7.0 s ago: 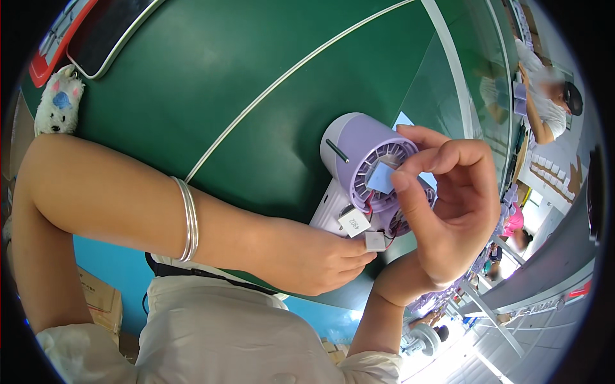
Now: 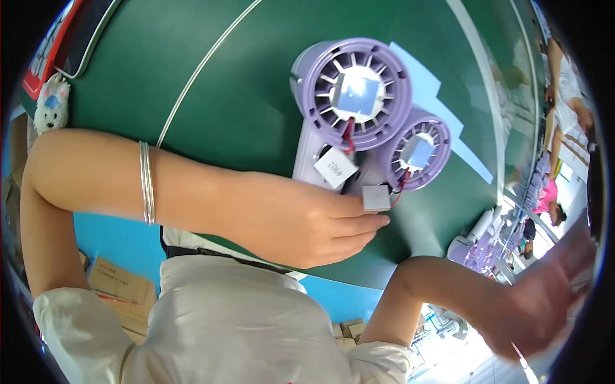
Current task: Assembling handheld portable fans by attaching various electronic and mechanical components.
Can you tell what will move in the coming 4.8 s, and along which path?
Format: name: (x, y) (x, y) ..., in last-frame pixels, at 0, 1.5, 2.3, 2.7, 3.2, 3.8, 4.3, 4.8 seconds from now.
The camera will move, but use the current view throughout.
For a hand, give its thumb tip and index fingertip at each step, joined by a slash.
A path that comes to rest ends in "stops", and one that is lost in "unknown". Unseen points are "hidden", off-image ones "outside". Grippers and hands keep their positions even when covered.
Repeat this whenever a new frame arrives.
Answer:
white square wired cooling chip: (376, 198) (441, 167) (419, 186) (431, 171) (426, 157) (432, 157) (432, 152) (437, 154)
right hand: (535, 331)/(567, 298) (415, 164)/(448, 149) (404, 177)/(424, 176) (412, 171)/(444, 150) (413, 164)/(435, 141) (425, 163)/(440, 135) (425, 158)/(440, 131) (425, 159)/(444, 131)

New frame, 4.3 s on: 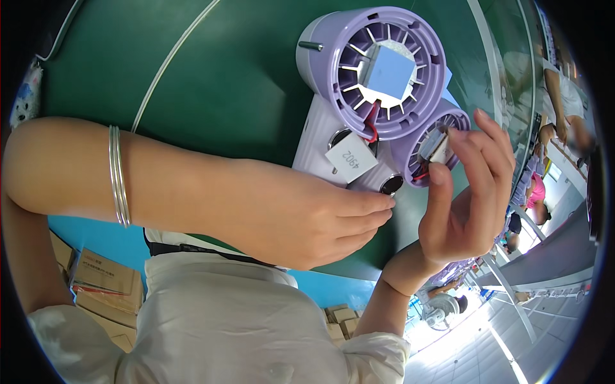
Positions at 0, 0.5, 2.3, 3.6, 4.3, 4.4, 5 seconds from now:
white square wired cooling chip: (351, 158) (351, 158) (351, 158) (351, 158) (351, 158) (363, 176) (410, 183)
right hand: (436, 156)/(456, 130) (435, 157)/(461, 130) (436, 141)/(453, 185) (360, 205)/(368, 146) (387, 216)/(393, 146) (376, 223)/(376, 153) (372, 181)/(420, 155)

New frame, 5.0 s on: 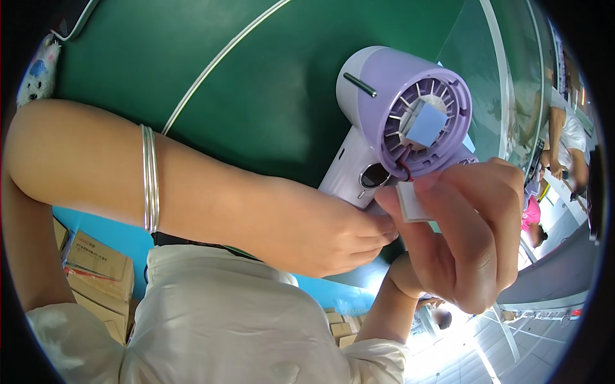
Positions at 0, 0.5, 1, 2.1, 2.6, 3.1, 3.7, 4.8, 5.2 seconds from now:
white square wired cooling chip: (414, 202) (429, 143) (370, 102) hidden hidden hidden hidden (381, 83) (361, 90)
left hand: (329, 239)/(359, 225) (334, 239)/(364, 227) (312, 248)/(354, 234) (322, 230)/(359, 221) (335, 238)/(373, 233) (339, 249)/(365, 238) (338, 256)/(364, 239) (317, 238)/(357, 227) (313, 240)/(349, 228)
right hand: (384, 198)/(432, 185) (415, 151)/(452, 119) (388, 151)/(421, 110) (387, 128)/(396, 103) (411, 119)/(437, 97) (394, 94)/(422, 111) (392, 97)/(413, 108) (395, 98)/(435, 138) (480, 151)/(489, 146)

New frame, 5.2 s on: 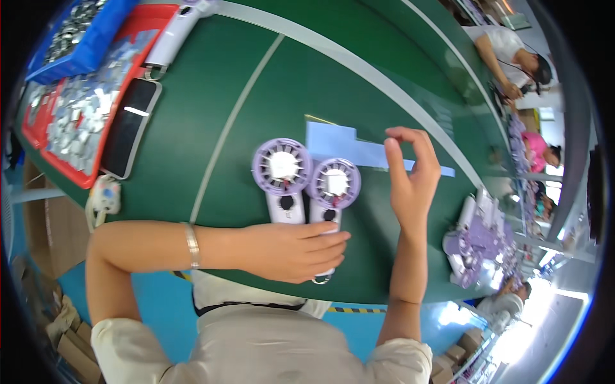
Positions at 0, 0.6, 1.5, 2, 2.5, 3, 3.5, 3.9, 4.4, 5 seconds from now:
small blue square pad: hidden (396, 159) (353, 188) (334, 182) (333, 181) (331, 180) (336, 181) (340, 185) stops
right hand: (382, 148)/(389, 139) (391, 156)/(397, 152) (368, 193)/(377, 181) (351, 185)/(360, 172) (349, 184)/(360, 169) (346, 185)/(354, 169) (351, 183)/(355, 171) (360, 140)/(368, 123) (360, 129)/(364, 125) (374, 140)/(377, 129)

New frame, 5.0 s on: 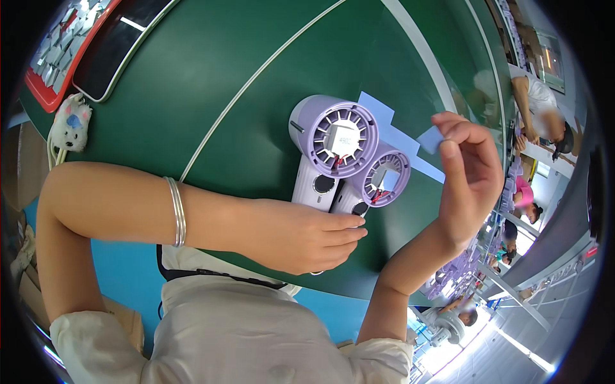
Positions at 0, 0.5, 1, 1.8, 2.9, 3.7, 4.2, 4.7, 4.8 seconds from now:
small blue square pad: (430, 140) (342, 143) (346, 140) (339, 140) stops
round silver metal cap: hidden hidden hidden hidden hidden hidden (412, 192) (432, 192) (397, 183)
round silver metal cap: hidden hidden hidden hidden hidden hidden (379, 204) (340, 235) hidden
right hand: (435, 146)/(443, 137) (356, 147)/(369, 131) (359, 141)/(374, 125) (388, 145)/(405, 137) (399, 188)/(400, 187) (416, 201)/(427, 191) (395, 205)/(443, 170) (410, 207)/(442, 177) (389, 196)/(412, 171)

